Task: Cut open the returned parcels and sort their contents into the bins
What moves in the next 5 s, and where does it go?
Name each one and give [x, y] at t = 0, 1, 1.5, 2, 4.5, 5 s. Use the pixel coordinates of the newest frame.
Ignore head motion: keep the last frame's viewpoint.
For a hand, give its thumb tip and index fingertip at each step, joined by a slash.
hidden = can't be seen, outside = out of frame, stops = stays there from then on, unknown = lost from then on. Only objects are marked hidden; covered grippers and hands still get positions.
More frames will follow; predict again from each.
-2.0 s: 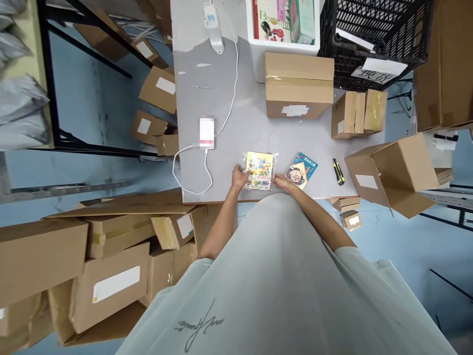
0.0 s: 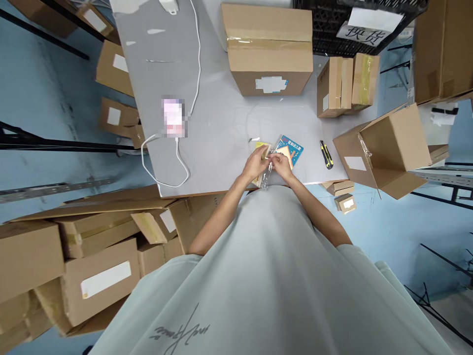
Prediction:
yellow illustrated paperback book: [260, 150] [246, 150] [249, 148] [248, 151] [241, 154] [245, 144]
clear plastic wrapper: [265, 162] [243, 161] [249, 159] [247, 158] [238, 160] [233, 150]
left hand: [268, 160]/[270, 147] [237, 163]/[238, 166] [242, 165]/[246, 167] [242, 165]/[246, 167] [235, 159]/[230, 162] [233, 153]/[229, 152]
right hand: [267, 154]/[266, 158] [242, 173]/[237, 166] [246, 168]/[246, 168] [246, 171]/[245, 174] [254, 176]/[254, 177] [258, 166]/[251, 166]

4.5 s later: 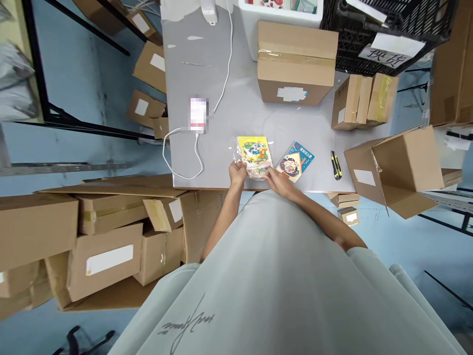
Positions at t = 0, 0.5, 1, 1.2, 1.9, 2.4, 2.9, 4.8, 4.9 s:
yellow illustrated paperback book: [255, 156] [261, 147] [259, 145] [264, 146] [261, 144] [274, 153] [307, 170] [344, 174] [344, 174]
clear plastic wrapper: [251, 161] [249, 151] [250, 151] [254, 149] [250, 152] [258, 160] [238, 147] hidden [372, 165]
left hand: [249, 160]/[244, 162] [249, 154]/[245, 153] [247, 148]/[242, 151] [252, 148]/[249, 152] [259, 157]/[252, 157] [262, 154]/[260, 151] [202, 146]/[208, 141] [386, 184]/[392, 178] [378, 179]/[383, 171]
right hand: [265, 178]/[264, 179] [271, 169]/[264, 168] [277, 179]/[271, 176] [278, 174]/[276, 176] [281, 166]/[280, 165] [292, 165]/[295, 172] [329, 181]/[327, 183] unknown

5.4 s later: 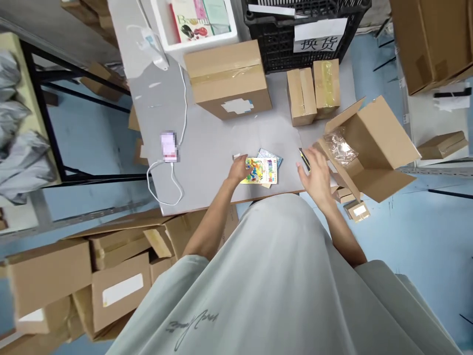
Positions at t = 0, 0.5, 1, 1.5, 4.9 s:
yellow illustrated paperback book: [259, 171] [253, 176] [192, 163] [206, 174] [187, 181]
left hand: [255, 169]/[250, 157] [248, 178]/[246, 177] [200, 179]/[212, 167] [209, 179]/[214, 164] [204, 204]/[208, 191]
right hand: [298, 162]/[299, 149] [268, 181]/[276, 178] [226, 169]/[236, 166] [228, 181]/[241, 177] [215, 185]/[220, 184]

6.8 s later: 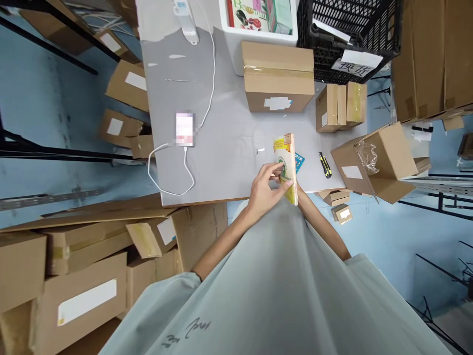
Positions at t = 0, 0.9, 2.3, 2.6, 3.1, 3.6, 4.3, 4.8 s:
yellow illustrated paperback book: [286, 168] [272, 168] [294, 138] [288, 134] [266, 125] [243, 99] outside [248, 10]
left hand: [292, 182]/[285, 164] [267, 170]/[266, 169] [279, 141]/[280, 134] [272, 134]/[274, 130] [244, 126]/[251, 122] [237, 88]/[231, 83] [233, 56]/[237, 66] [252, 120]/[251, 121]
right hand: [279, 163]/[277, 172] [261, 183]/[258, 178] [316, 142]/[301, 137] [308, 142]/[297, 132] [284, 135]/[279, 123] [259, 140]/[254, 111] [242, 3]/outside [293, 117]/[290, 123]

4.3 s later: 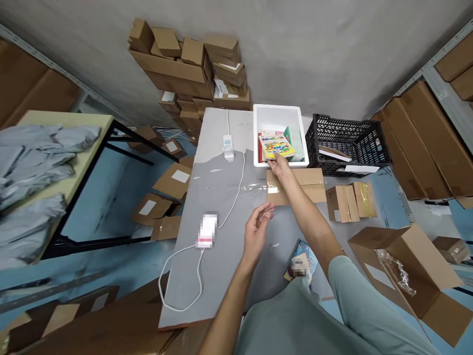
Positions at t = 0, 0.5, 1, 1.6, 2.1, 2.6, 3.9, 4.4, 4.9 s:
blue hardcover children's book: [302, 263] [302, 263] [308, 262] [309, 263] [306, 270] [295, 281] [293, 304] [290, 296] [288, 294]
left hand: [270, 210]/[271, 204] [277, 230]/[275, 226] [304, 264]/[296, 262] [305, 273]/[293, 264] [291, 286]/[283, 272] [271, 293]/[270, 271] unknown
right hand: [274, 150]/[275, 146] [315, 226]/[311, 225] [315, 266]/[317, 265] [317, 265]/[317, 260] [326, 273]/[320, 262] [318, 291]/[316, 273] [328, 295]/[321, 283] [298, 312]/[296, 291] [303, 301]/[296, 280]

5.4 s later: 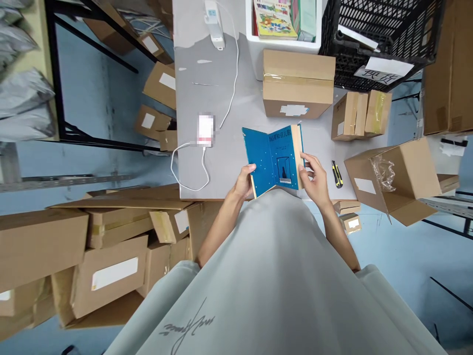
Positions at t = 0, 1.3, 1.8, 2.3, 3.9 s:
blue hardcover children's book: [274, 160] [292, 167] [289, 161] [284, 164] [281, 170]
left hand: [256, 163]/[271, 160] [279, 154]/[273, 157] [283, 161]/[282, 148] [289, 170]/[279, 143] [264, 172]/[274, 155]
right hand: [298, 165]/[295, 154] [285, 170]/[278, 171] [295, 158]/[289, 162] unknown

